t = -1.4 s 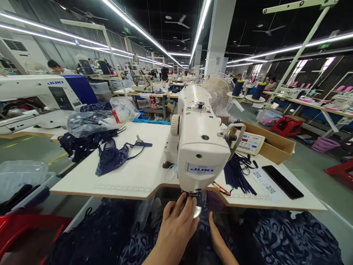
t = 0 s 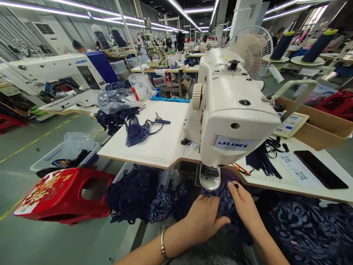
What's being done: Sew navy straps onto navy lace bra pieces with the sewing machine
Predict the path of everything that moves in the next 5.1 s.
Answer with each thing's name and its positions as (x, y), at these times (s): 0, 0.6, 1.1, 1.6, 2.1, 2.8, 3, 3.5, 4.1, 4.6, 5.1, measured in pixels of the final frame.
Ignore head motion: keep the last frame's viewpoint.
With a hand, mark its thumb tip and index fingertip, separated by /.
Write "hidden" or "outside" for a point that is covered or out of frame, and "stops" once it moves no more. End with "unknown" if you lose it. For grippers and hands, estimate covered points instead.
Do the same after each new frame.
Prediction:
navy lace bra: (227, 208) (223, 217) (215, 199) (220, 195) (221, 193) (221, 192) (220, 193) (219, 194) (220, 193) (218, 190) (221, 192)
left hand: (224, 214)/(219, 210) (227, 228)/(218, 200) (207, 186)/(213, 180) (206, 186)/(215, 179) (206, 182)/(212, 173) (207, 181)/(213, 173) (207, 181)/(213, 173) (207, 182)/(210, 173) (213, 186)/(214, 174) (208, 190)/(215, 178) (211, 188)/(214, 176)
right hand: (228, 185)/(225, 192) (219, 208)/(213, 212) (218, 182)/(211, 174) (220, 171)/(222, 171) (219, 168)/(222, 169) (220, 168)/(225, 173) (220, 168)/(223, 173) (218, 168)/(222, 175) (220, 167)/(226, 172) (219, 170)/(220, 170) (220, 169)/(222, 168)

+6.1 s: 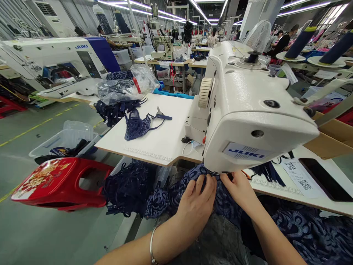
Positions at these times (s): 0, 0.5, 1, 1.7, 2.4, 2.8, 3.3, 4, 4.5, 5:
navy lace bra: (222, 197) (219, 193) (218, 196) (222, 226) (223, 216) (210, 208) (205, 209) (206, 210) (207, 210) (213, 208)
navy strap: hidden hidden hidden hidden (255, 162) (236, 172) (228, 172) (231, 171) (230, 171) hidden
left hand: (210, 192)/(214, 179) (204, 189)/(211, 178) (205, 188)/(215, 178) (219, 194)/(217, 193) (222, 191)/(220, 185) (212, 192)/(220, 188) (210, 191)/(219, 189) (209, 194)/(220, 190) (211, 193)/(221, 190) (215, 189)/(218, 181)
right hand: (222, 171)/(222, 174) (224, 168)/(224, 170) (222, 181)/(223, 189) (246, 172)/(239, 172) (254, 153)/(254, 158) (228, 177)/(227, 178) (222, 174)/(222, 174) stops

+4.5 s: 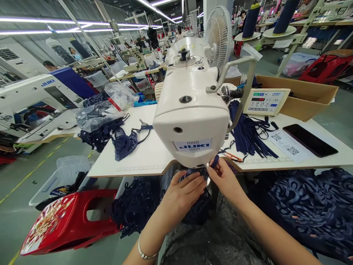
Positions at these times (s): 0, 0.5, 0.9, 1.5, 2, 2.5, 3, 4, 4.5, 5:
navy lace bra: (199, 206) (203, 203) (204, 201) (205, 201) (205, 204) (205, 204) (204, 201) (205, 204) (206, 200) (207, 199)
left hand: (200, 189)/(208, 183) (202, 184)/(204, 175) (203, 184)/(204, 173) (204, 183)/(204, 173) (205, 188)/(202, 175) (204, 188)/(206, 176) (203, 189)/(208, 180) (204, 188)/(208, 179) (204, 182)/(206, 173) (205, 183)/(206, 173)

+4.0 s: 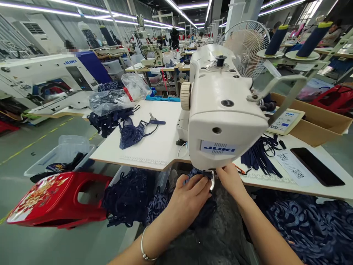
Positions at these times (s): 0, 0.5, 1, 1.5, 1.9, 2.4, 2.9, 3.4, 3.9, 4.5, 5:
navy lace bra: (206, 209) (209, 205) (209, 204) (208, 207) (214, 213) (215, 217) (195, 188) (212, 199) (213, 198) (214, 199) (218, 194)
navy strap: (215, 172) (216, 173) (217, 173) (218, 174) (215, 188) hidden hidden hidden hidden hidden hidden
left hand: (208, 193)/(212, 184) (209, 187)/(212, 178) (209, 188)/(211, 178) (205, 187)/(207, 177) (208, 191)/(212, 178) (209, 208)/(199, 216) (201, 201)/(198, 207) (211, 211)/(211, 197) (208, 191)/(210, 179) (208, 188)/(209, 177) (209, 188)/(207, 177)
right hand: (213, 163)/(210, 161) (210, 159)/(204, 155) (210, 159)/(205, 157) (216, 180)/(217, 187) (213, 192)/(216, 202) (212, 199)/(208, 201) (207, 178)/(205, 182) (208, 177)/(213, 180) (213, 171)/(216, 171) (214, 170)/(216, 171) (238, 186)/(240, 184)

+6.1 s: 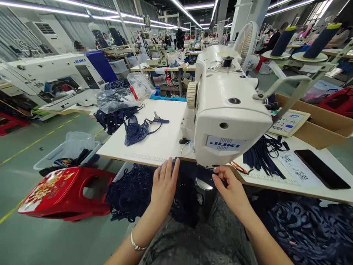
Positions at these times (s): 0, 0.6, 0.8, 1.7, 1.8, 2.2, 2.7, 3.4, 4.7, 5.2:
navy lace bra: (186, 188) (172, 185) (171, 185) (169, 185) (169, 185) (170, 184) (168, 184) (168, 185) (189, 190) (210, 237)
left hand: (171, 177)/(179, 162) (199, 192)/(208, 184) (200, 189)/(210, 180) (194, 186)/(208, 178) (195, 186)/(208, 177) (195, 186)/(208, 177) (197, 187)/(208, 177) (196, 187)/(208, 178) (199, 193)/(197, 181) (208, 216)/(196, 223)
right hand: (215, 175)/(216, 172) (219, 178)/(216, 169) (218, 173)/(212, 167) (215, 170)/(216, 178) (216, 170)/(217, 178) (216, 169)/(218, 179) (215, 169)/(216, 178) (216, 170)/(216, 178) (220, 195)/(232, 203) (257, 236)/(252, 239)

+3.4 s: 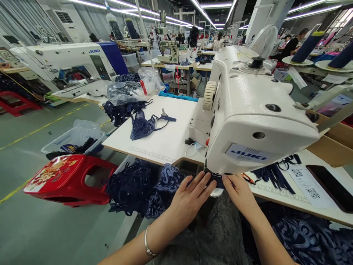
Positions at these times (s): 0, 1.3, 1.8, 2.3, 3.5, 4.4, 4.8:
navy lace bra: (172, 185) (195, 195) (216, 249) (219, 239) (228, 211) stops
left hand: (202, 192)/(215, 183) (206, 199)/(204, 185) (215, 226)/(200, 230) (144, 219)/(127, 229) (225, 200)/(223, 203) (217, 210)/(219, 210) (223, 211)/(222, 207)
right hand: (224, 176)/(223, 184) (227, 203)/(240, 214) (270, 257)/(264, 260) (352, 229)/(352, 230) (238, 212)/(232, 205) (229, 208)/(219, 200) (233, 205)/(227, 203)

